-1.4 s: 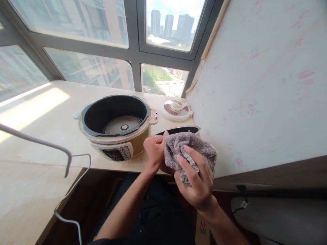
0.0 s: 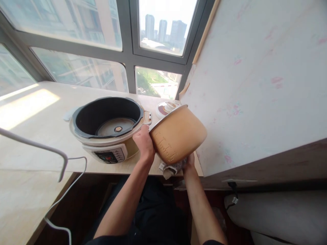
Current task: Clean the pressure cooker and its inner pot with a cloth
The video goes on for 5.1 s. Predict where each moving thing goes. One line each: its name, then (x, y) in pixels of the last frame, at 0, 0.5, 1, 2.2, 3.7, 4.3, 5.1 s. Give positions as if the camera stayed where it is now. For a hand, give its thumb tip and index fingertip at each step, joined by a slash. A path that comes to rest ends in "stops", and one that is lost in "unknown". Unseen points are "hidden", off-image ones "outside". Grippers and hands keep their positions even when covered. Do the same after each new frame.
copper-colored inner pot with black lining: (178, 134) (176, 136) (173, 145) (167, 148) (166, 148) (168, 150) (168, 150)
gray-purple cloth: (173, 167) (186, 165) (212, 152) (204, 146) (168, 162) (164, 150) (161, 154)
left hand: (148, 126)/(143, 136) (147, 129)/(143, 139) (148, 136)/(149, 153) (158, 156)/(150, 168) (144, 163)/(136, 146) (154, 159)/(141, 144) (155, 157)/(141, 144)
right hand: (185, 141)/(180, 142) (197, 154)/(205, 149) (219, 149)/(228, 146) (209, 138)/(214, 133) (163, 159)/(157, 164) (164, 145)/(160, 141) (155, 148)/(153, 144)

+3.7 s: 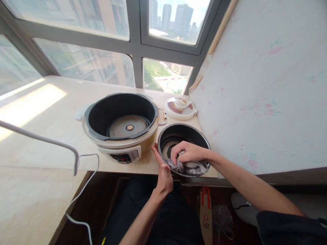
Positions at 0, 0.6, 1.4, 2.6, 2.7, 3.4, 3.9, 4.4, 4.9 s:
gray-purple cloth: (188, 165) (178, 150) (175, 153) (195, 135) (202, 144) (181, 169) (173, 143) (193, 140) (182, 150)
left hand: (163, 166)/(151, 146) (170, 160)/(155, 143) (171, 159)/(155, 144) (167, 159)/(157, 144) (167, 159)/(157, 144) (165, 155)/(156, 144) (165, 157)/(159, 143) (166, 158)/(159, 143) (169, 152)/(161, 139)
right hand: (181, 162)/(176, 167) (178, 145)/(173, 140) (168, 148)/(166, 143) (197, 127)/(192, 119) (205, 133)/(199, 127) (185, 160)/(170, 149) (174, 135)/(167, 125) (196, 135)/(190, 122) (180, 145)/(174, 135)

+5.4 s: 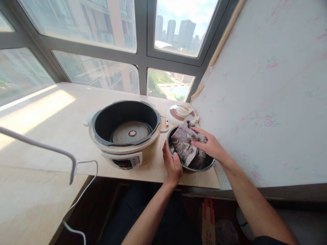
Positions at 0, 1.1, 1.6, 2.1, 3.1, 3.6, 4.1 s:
gray-purple cloth: (187, 144) (206, 145) (174, 138) (137, 138) (143, 112) (127, 115) (122, 136)
left hand: (174, 154)/(166, 141) (203, 170)/(195, 132) (182, 165)/(163, 122) (143, 134)/(131, 114) (78, 110)/(72, 102) (92, 116)/(98, 116) (88, 115)/(98, 113)
right hand: (192, 141)/(190, 128) (205, 152)/(220, 126) (170, 153)/(178, 114) (159, 129)/(169, 89) (132, 108)/(135, 105) (119, 115)/(126, 105) (121, 145)/(113, 141)

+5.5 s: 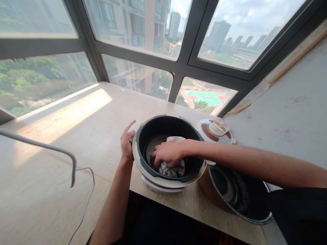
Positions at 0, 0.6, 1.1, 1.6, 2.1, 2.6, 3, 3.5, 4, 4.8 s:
gray-purple cloth: (172, 162) (184, 124) (174, 123) (162, 151) (175, 159) (167, 135) (154, 138) (168, 129) (192, 134) (216, 175)
right hand: (165, 162)/(155, 171) (170, 141)/(173, 143) (155, 140)/(159, 141) (156, 145)/(152, 139) (170, 162)/(159, 167) (170, 136)/(156, 115) (150, 136)/(134, 130) (164, 124)/(149, 116) (185, 128)/(175, 119) (210, 162)/(201, 154)

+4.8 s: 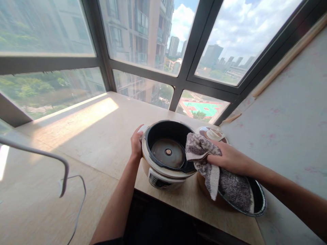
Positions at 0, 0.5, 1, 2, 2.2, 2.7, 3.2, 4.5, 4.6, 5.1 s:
gray-purple cloth: (212, 167) (190, 184) (157, 147) (184, 159) (188, 161) (167, 154) (181, 151) (185, 158) (185, 161) (170, 159)
right hand: (206, 156)/(200, 151) (182, 174)/(173, 170) (147, 136)/(148, 134) unknown

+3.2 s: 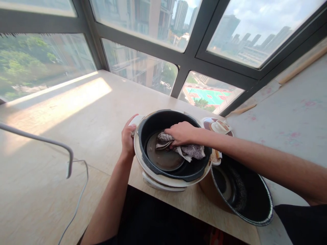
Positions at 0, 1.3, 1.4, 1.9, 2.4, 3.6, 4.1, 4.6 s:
gray-purple cloth: (181, 147) (186, 156) (186, 160) (169, 157) (184, 139) hidden (187, 159) (191, 126)
right hand: (170, 149)/(168, 136) (179, 164)/(177, 151) (177, 170)/(173, 158) (148, 155)/(149, 149) (182, 133)/(177, 132) unknown

